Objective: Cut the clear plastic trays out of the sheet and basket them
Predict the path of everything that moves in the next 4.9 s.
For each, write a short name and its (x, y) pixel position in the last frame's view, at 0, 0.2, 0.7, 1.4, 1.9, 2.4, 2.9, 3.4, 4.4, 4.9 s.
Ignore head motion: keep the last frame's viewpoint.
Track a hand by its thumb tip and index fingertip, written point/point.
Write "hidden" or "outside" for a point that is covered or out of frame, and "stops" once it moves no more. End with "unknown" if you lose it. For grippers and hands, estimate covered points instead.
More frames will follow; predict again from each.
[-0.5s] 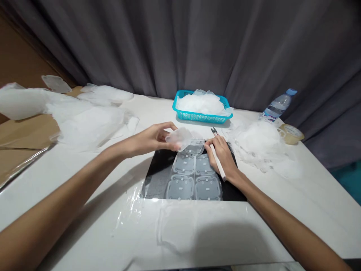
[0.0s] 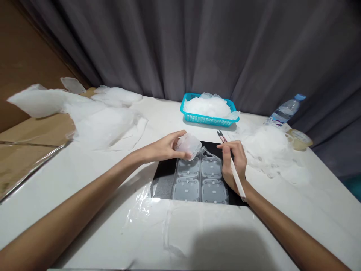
white craft knife: (236, 178) (239, 171) (223, 166) (232, 168) stops
clear plastic tray: (188, 146) (189, 147) (195, 150) (197, 153) (195, 150) (196, 153) (193, 157) (192, 158) (188, 160) (215, 147)
left hand: (194, 157)/(188, 147) (195, 156)/(191, 149) (199, 156)/(197, 152) (201, 160)/(196, 154) (204, 154)/(200, 137) (203, 161)/(201, 155) (207, 164)/(205, 161) (204, 165)/(205, 162) (199, 152)/(194, 151) (195, 157)/(195, 149)
right hand: (227, 148)/(218, 151) (224, 143)/(214, 146) (220, 147)/(212, 142) (208, 162)/(206, 163) (212, 154)/(213, 149) (210, 161)/(206, 159) (208, 164)/(215, 149) (209, 164)/(207, 160) (204, 160)/(201, 159) (216, 144)/(217, 149)

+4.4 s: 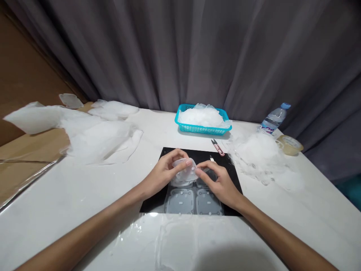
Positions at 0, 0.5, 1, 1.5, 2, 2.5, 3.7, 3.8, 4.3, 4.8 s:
white craft knife: (213, 161) (213, 161) (213, 161) (213, 161) (230, 179) (233, 188) (191, 165) (191, 165) (193, 170) (192, 172)
clear plastic tray: (184, 172) (210, 157) (211, 156) (204, 160) (204, 160) (204, 160) hidden hidden hidden hidden
left hand: (193, 164)/(189, 162) (190, 169)/(191, 160) (189, 157)/(185, 165) (186, 159)/(182, 154) (184, 175)/(185, 157) (185, 176)/(186, 157) (184, 177)/(180, 151) stops
right hand: (198, 171)/(196, 170) (210, 155)/(212, 159) (211, 154)/(211, 158) (215, 163)/(220, 157) (228, 172)/(222, 158) (231, 184)/(229, 168) (187, 156)/(181, 162) (185, 157)/(179, 163) (185, 171)/(186, 170) (185, 171)/(186, 173)

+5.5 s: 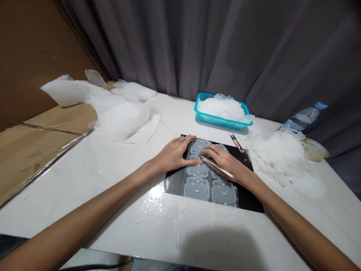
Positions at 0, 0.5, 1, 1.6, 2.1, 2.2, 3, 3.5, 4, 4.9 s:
white craft knife: (217, 168) (221, 165) (248, 124) (244, 133) (240, 142) (242, 142) (233, 148) (236, 148) (231, 152) (238, 148)
clear plastic sheet of trays: (210, 180) (210, 178) (209, 173) stops
clear plastic tray: (199, 148) (198, 147) (217, 125) (204, 139) (201, 139) (202, 140) (194, 150) (195, 154) (192, 156) (195, 161)
clear plastic tray: (197, 169) (197, 169) (194, 164) (193, 161) (193, 161) (193, 161) hidden hidden hidden hidden
left hand: (202, 163)/(197, 137) (201, 154)/(188, 159) (197, 154)/(189, 159) (205, 144)/(200, 147) (206, 146)/(199, 145) (206, 147)/(200, 146) (206, 149)/(197, 150) (204, 151)/(197, 147) (201, 146)/(197, 149) (204, 150)/(202, 155)
right hand: (205, 160)/(200, 157) (205, 157)/(199, 155) (232, 119)/(227, 122) (220, 136)/(210, 133) (214, 141)/(214, 146) (214, 143)/(215, 147) (209, 153)/(209, 155) (211, 149)/(211, 154) (211, 150)/(215, 155) (212, 148)/(210, 155)

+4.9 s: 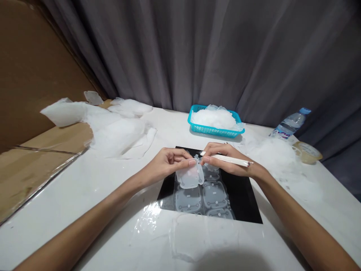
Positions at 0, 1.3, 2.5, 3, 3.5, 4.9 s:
white craft knife: (227, 160) (226, 158) (241, 118) (240, 122) (239, 180) (238, 196)
clear plastic tray: (190, 174) (193, 172) (230, 110) hidden hidden hidden
left hand: (196, 163)/(196, 167) (198, 159)/(195, 169) (211, 186)/(204, 166) (209, 188)/(204, 157) (209, 189)/(205, 160) (211, 186)/(208, 169)
right hand: (204, 160)/(203, 167) (202, 165)/(205, 168) (233, 109)/(230, 111) (237, 112)/(235, 117) (221, 179)/(218, 178) (220, 185)/(213, 183)

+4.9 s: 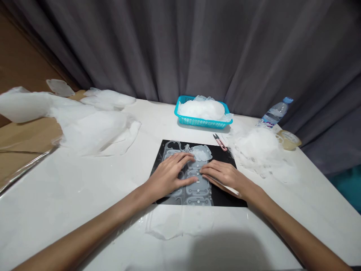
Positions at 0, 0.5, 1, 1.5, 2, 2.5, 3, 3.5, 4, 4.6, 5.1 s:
white craft knife: (223, 187) (224, 196) (233, 138) (227, 150) (213, 160) (213, 167) (213, 171) (210, 163) (229, 150) (227, 168) (227, 180)
clear plastic sheet of trays: (186, 181) (186, 181) (185, 180) (184, 184) (184, 184) (184, 184) (184, 184) (184, 184) (183, 183) (178, 191) (178, 191)
clear plastic tray: (197, 166) (195, 164) (203, 140) (191, 153) (182, 156) (181, 163) (181, 161) (181, 162) (178, 164) (180, 169) (179, 163)
left hand: (198, 179)/(195, 163) (198, 179)/(194, 156) (198, 179)/(192, 151) (195, 156)/(193, 155) (185, 154)/(183, 153) (191, 156)/(188, 159) (187, 151)/(185, 155) (191, 155)/(188, 158) (189, 168)/(185, 163) (191, 171)/(188, 166) (188, 160)/(188, 162)
right hand: (207, 177)/(200, 176) (201, 176)/(195, 173) (213, 135)/(211, 141) (202, 153)/(192, 151) (197, 157)/(192, 154) (193, 160)/(193, 161) (194, 157)/(194, 161) (192, 160)/(191, 162) (207, 144)/(209, 149) (195, 169)/(196, 169) (194, 164)/(191, 165)

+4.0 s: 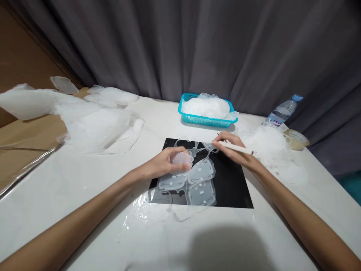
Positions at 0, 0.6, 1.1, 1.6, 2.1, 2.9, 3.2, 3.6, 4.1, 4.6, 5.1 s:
white craft knife: (235, 148) (234, 167) (236, 179) (231, 195) (229, 197) (225, 108) (218, 122) (203, 170) (198, 178) (200, 192) (203, 178)
clear plastic sheet of trays: (187, 181) (184, 190) (184, 190) (184, 190) (184, 190) (185, 177) (185, 178) (184, 183) (183, 188) stops
clear plastic tray: (182, 162) (185, 167) (183, 161) (194, 163) (196, 164) (214, 94) hidden hidden hidden hidden hidden
left hand: (193, 166)/(189, 161) (197, 169)/(193, 164) (194, 158)/(193, 160) (189, 162)/(190, 162) (190, 161)/(189, 162) (178, 170)/(183, 150) (173, 174)/(180, 154) (174, 182)/(182, 154) (175, 182)/(183, 155) (175, 183)/(183, 155) (182, 165)/(169, 169)
right hand: (211, 142)/(214, 147) (200, 168)/(202, 167) (200, 162)/(197, 163) (202, 167)/(197, 167) (204, 168)/(200, 167) (218, 91)/(218, 95) (207, 109)/(205, 113) (182, 170)/(182, 171) (180, 177)/(177, 178) (179, 178)/(176, 178) (185, 162)/(179, 158)

